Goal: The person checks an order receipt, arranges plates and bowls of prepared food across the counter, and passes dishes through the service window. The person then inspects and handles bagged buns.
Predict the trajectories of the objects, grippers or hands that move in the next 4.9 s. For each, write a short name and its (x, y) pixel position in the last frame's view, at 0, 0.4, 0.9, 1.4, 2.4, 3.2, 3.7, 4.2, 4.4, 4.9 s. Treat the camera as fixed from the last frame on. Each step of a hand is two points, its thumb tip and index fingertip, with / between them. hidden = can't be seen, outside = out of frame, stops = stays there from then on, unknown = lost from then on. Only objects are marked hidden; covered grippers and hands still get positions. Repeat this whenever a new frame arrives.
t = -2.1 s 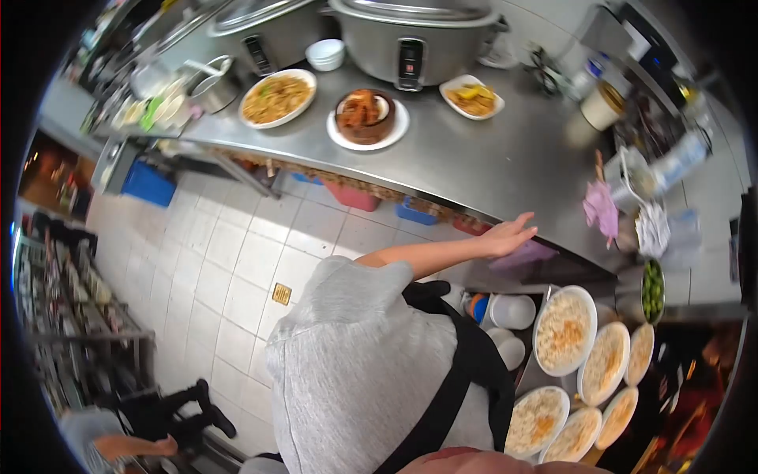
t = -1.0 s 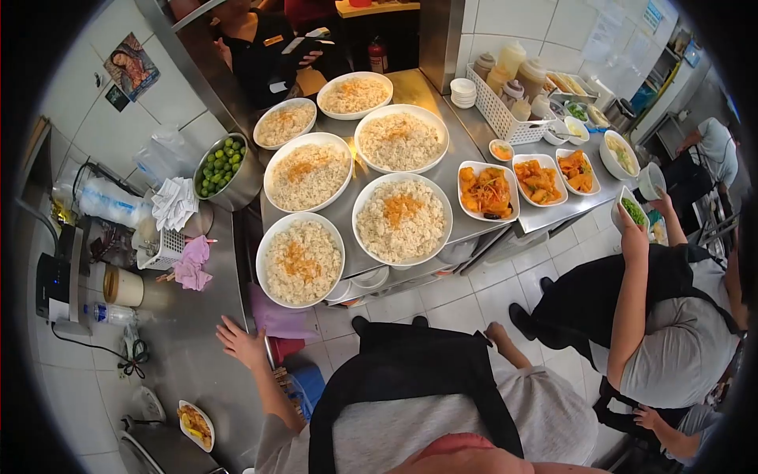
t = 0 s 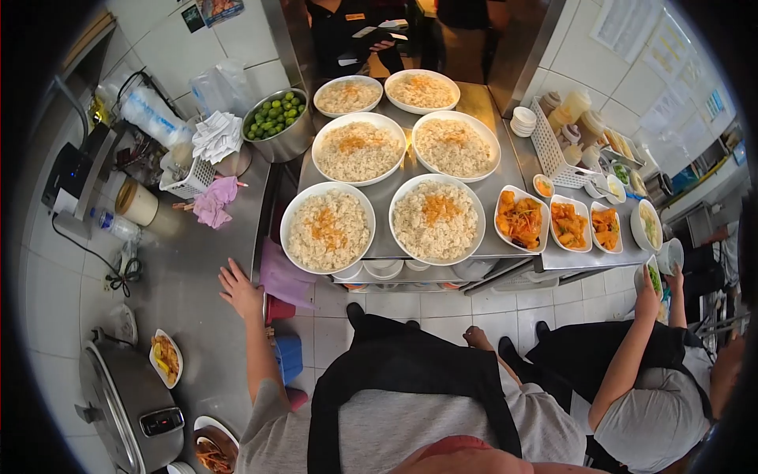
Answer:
right hand: (463, 334)/(467, 334) (463, 327)/(466, 326) (418, 303)/(419, 297) (345, 403)/(341, 397) unknown

